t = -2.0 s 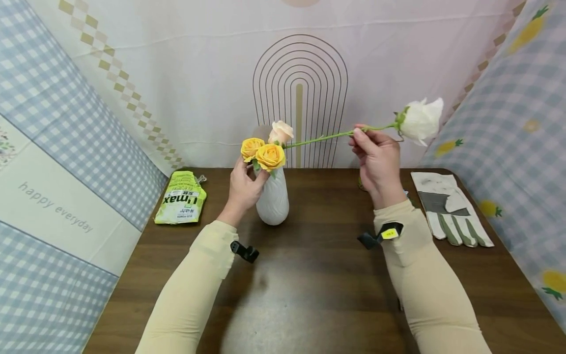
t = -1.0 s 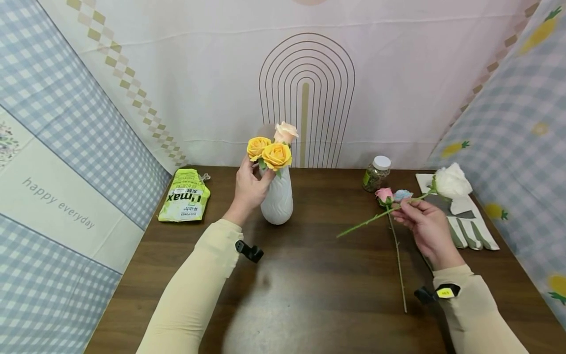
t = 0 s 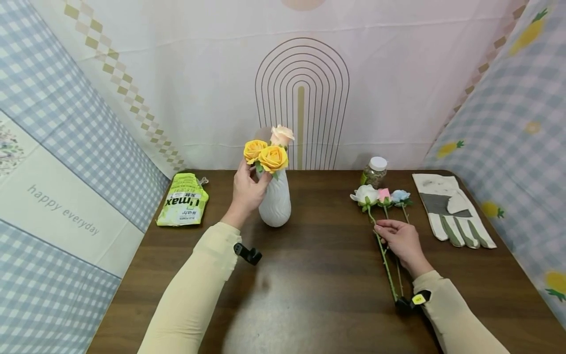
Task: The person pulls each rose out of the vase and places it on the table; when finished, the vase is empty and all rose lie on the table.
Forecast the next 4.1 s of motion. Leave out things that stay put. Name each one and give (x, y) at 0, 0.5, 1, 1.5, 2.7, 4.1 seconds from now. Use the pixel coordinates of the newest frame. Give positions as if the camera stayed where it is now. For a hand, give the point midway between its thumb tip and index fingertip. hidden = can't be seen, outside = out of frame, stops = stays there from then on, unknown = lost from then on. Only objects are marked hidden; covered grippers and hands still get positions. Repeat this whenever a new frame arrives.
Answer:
left hand: (269, 160) (268, 160) (269, 160) (269, 161) (268, 160) (268, 173)
right hand: (377, 223) (375, 226) (376, 226) (375, 227) (374, 227) (291, 177)

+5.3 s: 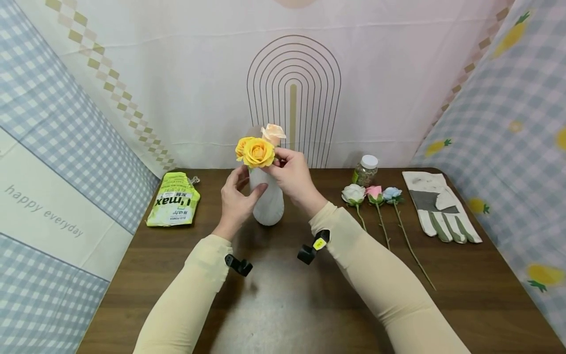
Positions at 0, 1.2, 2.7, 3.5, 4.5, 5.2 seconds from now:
yellow rose: (258, 152) (284, 141) (317, 131) (388, 121) (389, 167) (343, 193)
right hand: (262, 159) (277, 152) (295, 140) (358, 126) (380, 184) (349, 207)

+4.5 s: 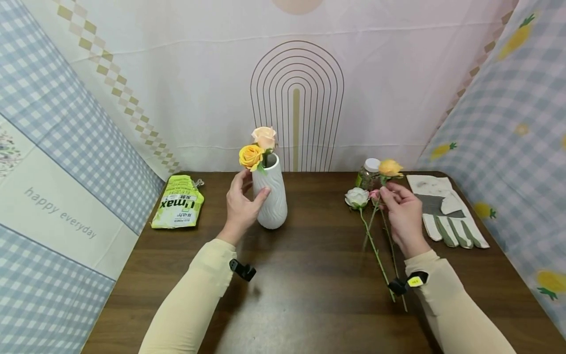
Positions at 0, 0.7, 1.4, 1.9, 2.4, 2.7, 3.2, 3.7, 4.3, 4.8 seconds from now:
yellow rose: (390, 169) (345, 196) (342, 205) stops
peach rose: (264, 138) (264, 138) (264, 138) (264, 138) (264, 138) (264, 138) (264, 138) (260, 137) (282, 123) (289, 118)
right hand: (383, 187) (352, 211) (349, 218) (348, 218) (352, 207) (328, 182) (276, 154) (264, 155) (274, 142) (278, 139)

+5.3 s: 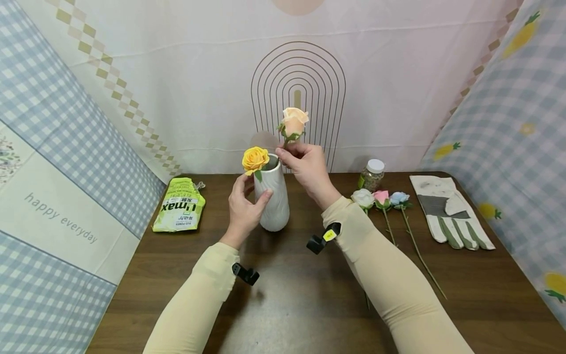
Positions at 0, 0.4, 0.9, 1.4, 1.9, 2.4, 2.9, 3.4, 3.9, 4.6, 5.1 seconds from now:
peach rose: (294, 121) (298, 122) (320, 111) (371, 99) (438, 106) (419, 153) (352, 184) (332, 204) stops
right hand: (279, 150) (282, 147) (294, 138) (331, 121) (391, 124) (392, 174) (351, 205) (335, 223) (336, 225) (336, 225) (326, 202)

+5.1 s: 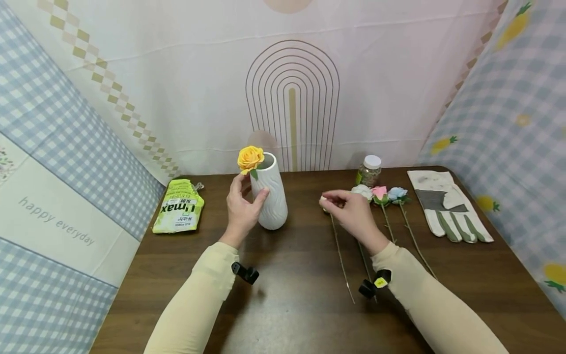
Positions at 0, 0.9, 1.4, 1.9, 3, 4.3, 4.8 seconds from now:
yellow rose: (250, 158) (250, 158) (248, 157) (254, 147) (291, 130) (291, 126) (293, 122)
right hand: (323, 199) (257, 170) (256, 168) (259, 158) (273, 151) (276, 150) (279, 146)

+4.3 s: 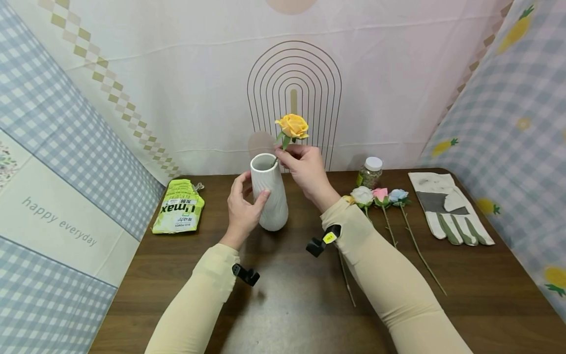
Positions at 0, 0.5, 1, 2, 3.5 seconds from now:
yellow rose: (293, 127) (296, 123) (324, 118) (394, 117) (310, 202)
right hand: (277, 151) (281, 147) (299, 137) (373, 134) (314, 221)

